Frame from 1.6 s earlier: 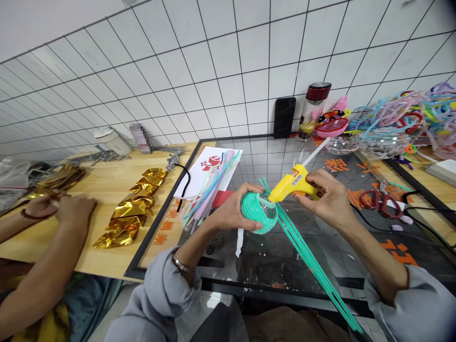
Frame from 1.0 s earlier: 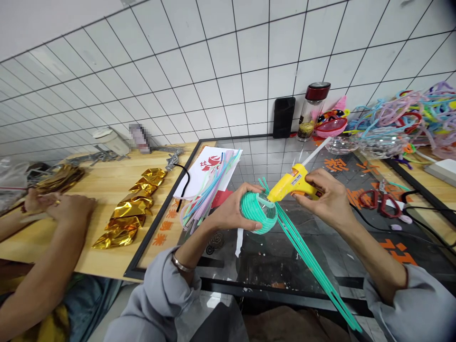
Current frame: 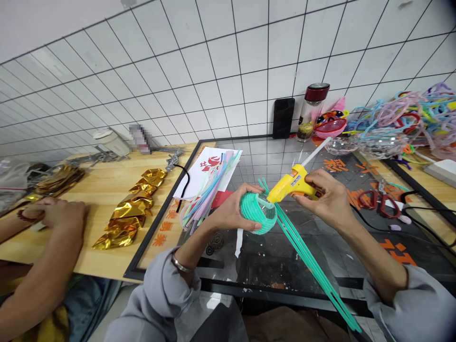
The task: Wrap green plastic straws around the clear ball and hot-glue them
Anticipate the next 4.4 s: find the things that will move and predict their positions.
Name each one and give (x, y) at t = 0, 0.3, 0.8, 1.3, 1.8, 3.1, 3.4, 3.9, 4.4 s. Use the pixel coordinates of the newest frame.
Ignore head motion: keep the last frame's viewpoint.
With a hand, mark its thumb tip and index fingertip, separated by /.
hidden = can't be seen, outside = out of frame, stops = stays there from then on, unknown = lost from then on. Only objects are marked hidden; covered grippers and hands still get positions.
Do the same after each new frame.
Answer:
yellow hot glue gun: (292, 182) (291, 181) (296, 177) (311, 177) stops
right hand: (292, 192)/(299, 188) (290, 190)/(299, 187) (296, 186)/(304, 183) (306, 183)/(315, 188) (277, 200)/(274, 171) (276, 206)/(268, 211) (275, 208)/(269, 212) (274, 208)/(267, 213) (273, 211)/(265, 215)

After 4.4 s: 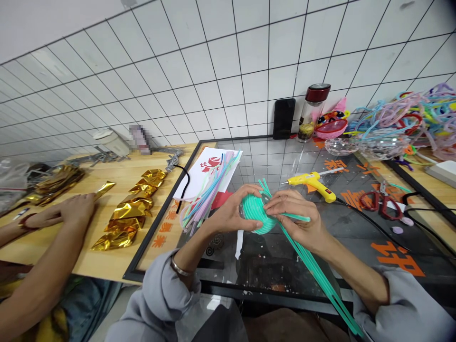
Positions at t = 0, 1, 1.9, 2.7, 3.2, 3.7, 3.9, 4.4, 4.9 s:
left hand: (263, 228)/(261, 200) (263, 228)/(261, 200) (265, 238)/(261, 199) (266, 238)/(263, 200) (267, 235)/(263, 202) (267, 247)/(267, 205) stops
right hand: (273, 213)/(266, 217) (274, 216)/(263, 221) (269, 218)/(265, 221) (270, 218)/(265, 220) (271, 217)/(265, 220) (271, 218)/(264, 221) (271, 218)/(264, 220) (270, 219)/(264, 220) (267, 220)/(264, 219)

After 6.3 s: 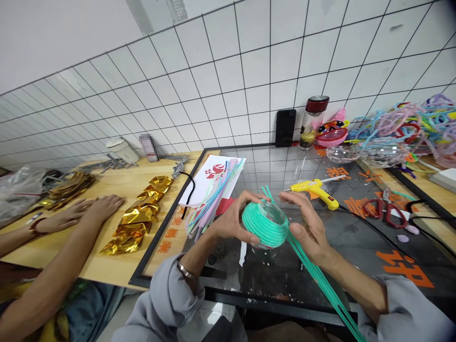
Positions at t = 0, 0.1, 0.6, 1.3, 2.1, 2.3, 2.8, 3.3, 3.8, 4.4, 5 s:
left hand: (257, 252)/(260, 206) (261, 251)/(261, 207) (265, 248)/(265, 210) (261, 247)/(262, 209) (258, 250)/(263, 211) (259, 250)/(262, 212) (259, 248)/(261, 209) (260, 249)/(264, 212) (260, 256)/(266, 216) (262, 258)/(268, 218) (262, 260)/(269, 220)
right hand: (292, 226)/(281, 196) (296, 217)/(284, 196) (283, 231)/(273, 224) (277, 220)/(272, 222) (275, 225)/(267, 226) (275, 225)/(267, 227) (300, 214)/(281, 209) (276, 224)/(272, 203) (285, 216)/(270, 207) (281, 214)/(266, 211) (287, 205)/(268, 205)

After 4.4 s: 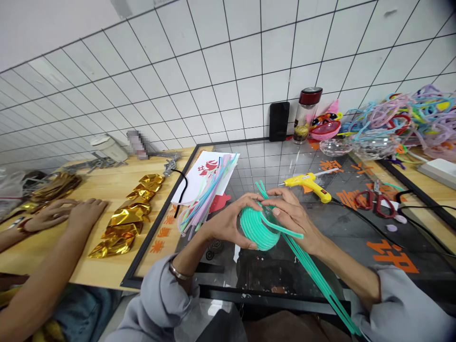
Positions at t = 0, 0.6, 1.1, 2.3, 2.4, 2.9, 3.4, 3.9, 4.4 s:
clear ball wrapped in green straws: (260, 226) (261, 227) (261, 227) (259, 221) (259, 220) (255, 214) stops
yellow hot glue gun: (307, 181) (307, 181) (307, 181) (307, 181) (307, 181) (305, 181) (304, 172) (290, 180) (288, 183)
left hand: (255, 254)/(261, 214) (256, 256)/(263, 216) (257, 254)/(263, 215) (258, 244)/(259, 206) (258, 240)/(257, 203) (255, 231)/(253, 199) (254, 231)/(253, 198) stops
right hand: (274, 210)/(260, 207) (280, 200)/(261, 201) (275, 200)/(262, 208) (290, 186)/(287, 197) (299, 180)/(295, 189) (299, 187)/(312, 182) (303, 182)/(311, 178) (291, 191)/(298, 183) (289, 193)/(296, 185)

